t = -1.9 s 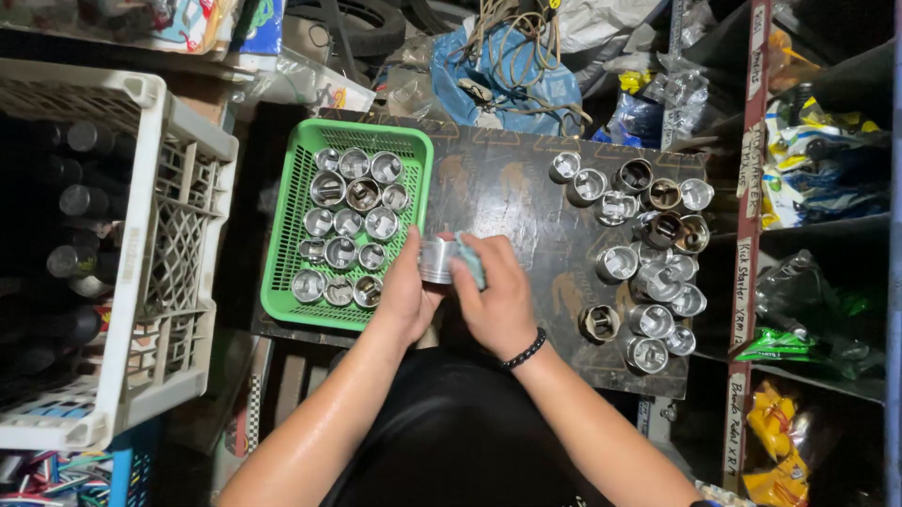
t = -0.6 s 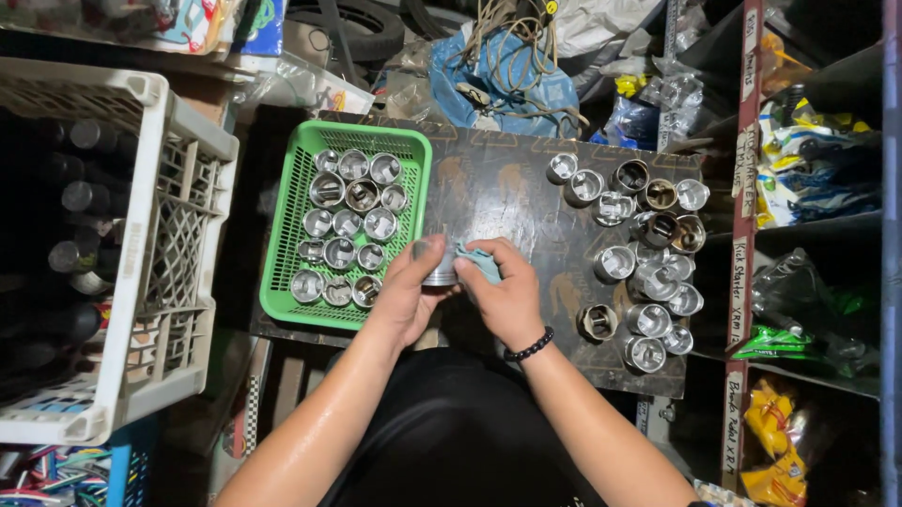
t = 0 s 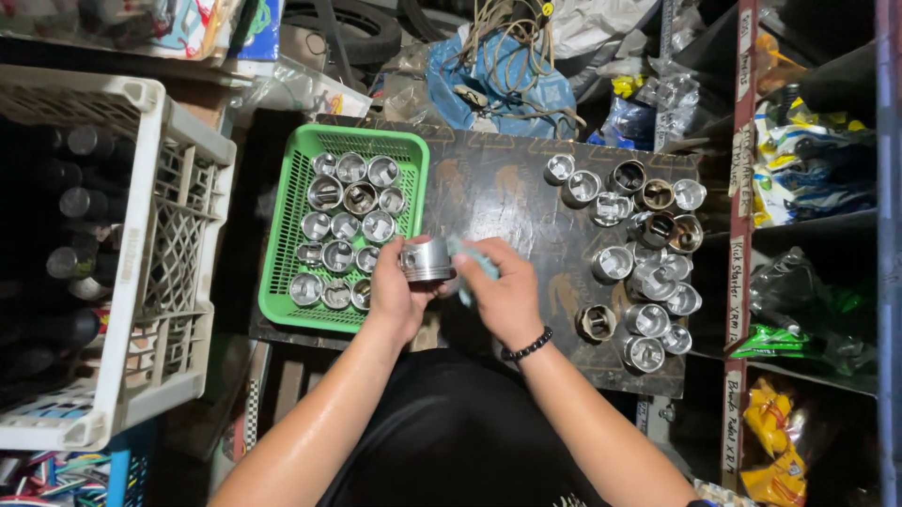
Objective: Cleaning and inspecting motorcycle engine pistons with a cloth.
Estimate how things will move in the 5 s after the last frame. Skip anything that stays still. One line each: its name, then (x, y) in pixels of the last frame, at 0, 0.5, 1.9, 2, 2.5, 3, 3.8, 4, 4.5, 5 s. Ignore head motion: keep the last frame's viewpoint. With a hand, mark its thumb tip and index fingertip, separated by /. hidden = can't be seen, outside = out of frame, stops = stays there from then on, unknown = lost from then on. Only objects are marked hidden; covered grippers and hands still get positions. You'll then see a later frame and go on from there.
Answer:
light blue cloth: (472, 263) (463, 274) (456, 287) (454, 264) (451, 291) (480, 281) (446, 306) (463, 304) (444, 315) (457, 305)
silver piston with dark skirt: (427, 262) (433, 262) (421, 275) (430, 283) (432, 279) (436, 287) (436, 307) (440, 317) stops
left hand: (396, 233)/(428, 236) (421, 233)/(432, 244) (405, 240)/(428, 252) (420, 246)/(437, 255) (427, 242)/(447, 257) (425, 246)/(441, 264) (447, 275)/(446, 301) (456, 286)/(450, 320) (453, 289)/(449, 310) (456, 290)/(444, 316)
right hand: (459, 261)/(457, 250) (447, 277)/(445, 262) (441, 282)/(441, 284) (446, 261)/(446, 263) (427, 296)/(437, 298) (460, 271)/(473, 283) (429, 300)/(445, 312) (448, 297)/(466, 310) (428, 309)/(449, 322) (439, 298)/(459, 310)

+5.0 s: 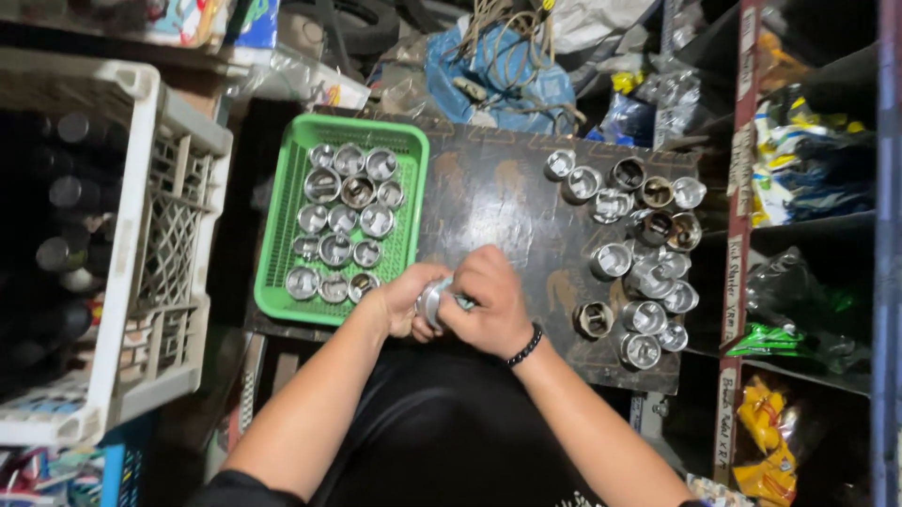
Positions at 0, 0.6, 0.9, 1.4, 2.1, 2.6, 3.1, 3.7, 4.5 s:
light blue cloth: (455, 294) (447, 297) (448, 297) (455, 298) (459, 282) (481, 265) (490, 285) (486, 283) (465, 274)
silver piston with dark skirt: (438, 303) (432, 302) (433, 303) (436, 305) (439, 264) (434, 258) (466, 261) (451, 245) (432, 264)
left hand: (454, 280)/(441, 307) (447, 278)/(434, 301) (454, 280)/(446, 305) (454, 281)/(441, 309) (431, 228)/(448, 243) (425, 221)/(438, 232) (467, 257)/(462, 223) (421, 225)/(459, 214) (415, 236)/(443, 230)
right hand: (437, 287)/(457, 300) (427, 292)/(446, 302) (429, 293)/(445, 305) (435, 291)/(451, 303) (440, 275)/(445, 277) (465, 258)/(467, 255) (500, 243)/(495, 239) (481, 250)/(478, 247) (446, 285)/(448, 271)

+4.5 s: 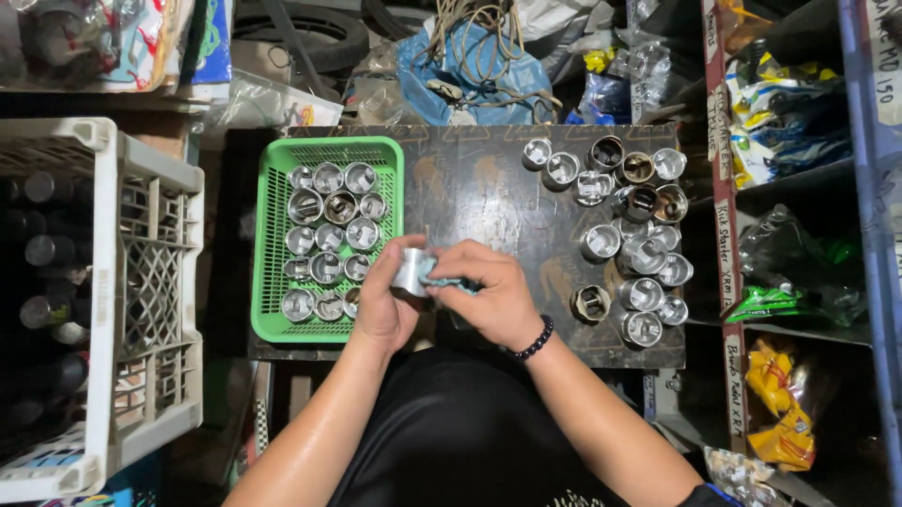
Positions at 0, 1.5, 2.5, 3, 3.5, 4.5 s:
light blue cloth: (443, 277) (448, 286) (394, 281) (421, 291) (399, 307) (399, 336)
silver piston with dark skirt: (413, 272) (414, 266) (364, 265) (379, 264) (370, 267) (379, 277)
left hand: (392, 246)/(420, 237) (395, 238)/(416, 237) (356, 264)/(341, 255) (372, 274)/(379, 279) (362, 275)/(366, 285) (371, 284)/(371, 281)
right hand: (426, 291)/(425, 277) (433, 275)/(434, 261) (376, 259)/(386, 246) (406, 268)/(414, 262) (379, 279)/(383, 259) (376, 301)/(391, 298)

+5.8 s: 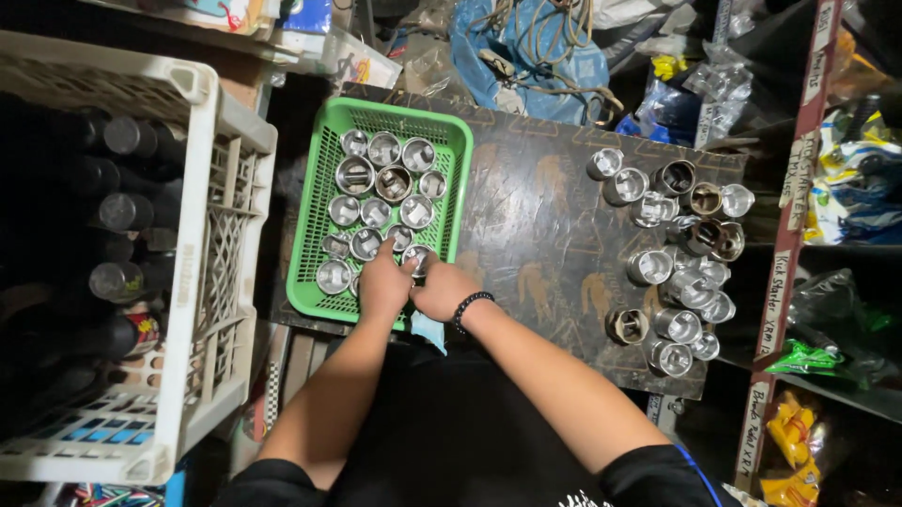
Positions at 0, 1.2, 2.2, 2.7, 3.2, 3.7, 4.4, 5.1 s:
light blue cloth: (427, 327) (502, 283) (628, 305) (640, 303) (635, 294) (616, 266) (533, 282) (502, 260)
silver piston: (650, 268) (650, 268) (650, 268) (651, 261) (632, 252) (600, 220) (493, 242) (465, 242)
left hand: (414, 261)/(390, 243) (483, 263)/(474, 243) (646, 258)/(627, 240) (656, 262)/(643, 244) (637, 255)/(626, 244) (592, 223)/(579, 217) (495, 240)/(480, 220) (457, 224)/(471, 218)
right hand: (413, 290)/(432, 262) (486, 272)/(502, 244) (642, 296)/(660, 280) (650, 296)/(668, 274) (643, 288)/(656, 263) (621, 257)/(637, 228) (545, 260)/(548, 243) (501, 253)/(496, 235)

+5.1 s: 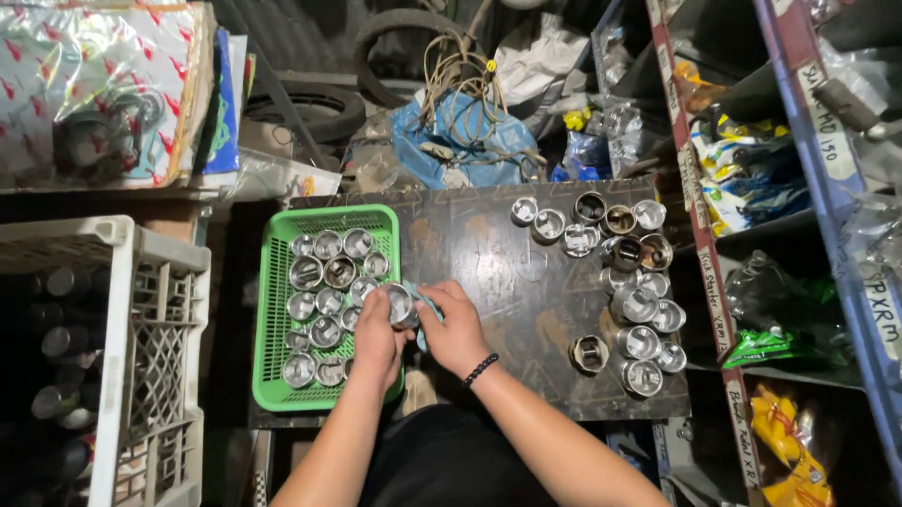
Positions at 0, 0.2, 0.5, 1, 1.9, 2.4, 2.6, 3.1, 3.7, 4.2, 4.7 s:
light blue cloth: (423, 313) (439, 325) (429, 326) (407, 336) (406, 322) (409, 296) (408, 306) (404, 292) (416, 305) (416, 301) (423, 330)
left hand: (379, 291)/(395, 284) (376, 287)/(397, 283) (386, 285)/(397, 289) (366, 279)/(374, 277) (365, 281)/(410, 286) (377, 279)/(412, 296) (367, 273)/(408, 291) (382, 281)/(413, 295) (365, 277)/(414, 278) (381, 281)/(421, 283) (391, 279)/(419, 277)
right hand: (420, 307)/(413, 292) (446, 301)/(439, 293) (429, 302)/(424, 290) (405, 323)/(403, 310) (410, 327)/(402, 316) (409, 303)/(402, 293) (405, 316)/(398, 310) (401, 306)/(391, 298) (411, 316)/(404, 311) (420, 300)/(409, 293) (428, 292)/(413, 289)

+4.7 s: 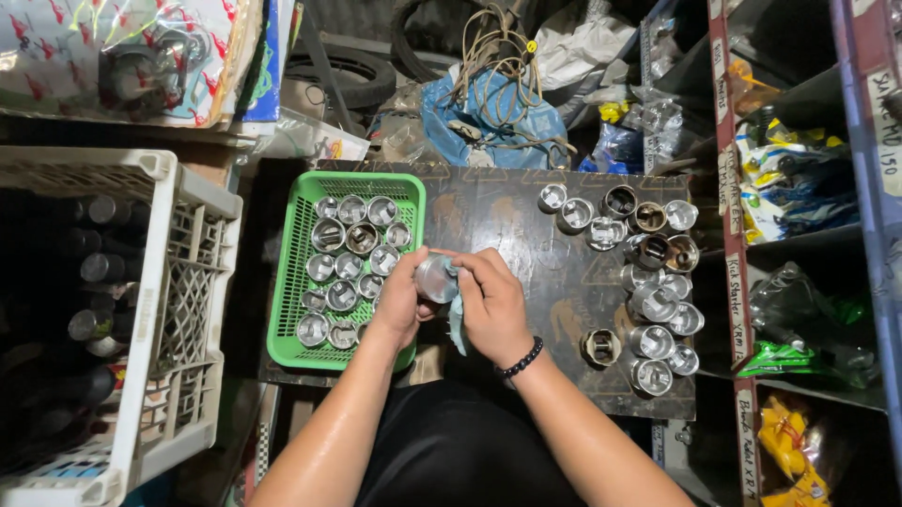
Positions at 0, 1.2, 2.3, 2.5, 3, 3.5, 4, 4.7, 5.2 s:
light blue cloth: (455, 306) (455, 278) (466, 304) (460, 301) (448, 305) (449, 306) (456, 304) (467, 314) (462, 319)
silver piston: (435, 279) (432, 274) (452, 289) (451, 287) (439, 290) (438, 295) (443, 297) (438, 288) (443, 294)
left hand: (421, 252)/(448, 254) (410, 246)/(445, 253) (437, 255)/(448, 289) (439, 254)/(449, 285) (433, 259)/(446, 278) (435, 262)/(458, 256) (437, 267)/(455, 267) (428, 257)/(454, 281) (433, 263)/(457, 279)
right hand: (464, 268)/(448, 263) (449, 275)/(441, 266) (448, 313)/(440, 253) (447, 305)/(440, 255) (446, 278)/(440, 258) (445, 277)/(444, 263) (454, 276)/(449, 263) (446, 309)/(442, 262) (439, 310)/(440, 266)

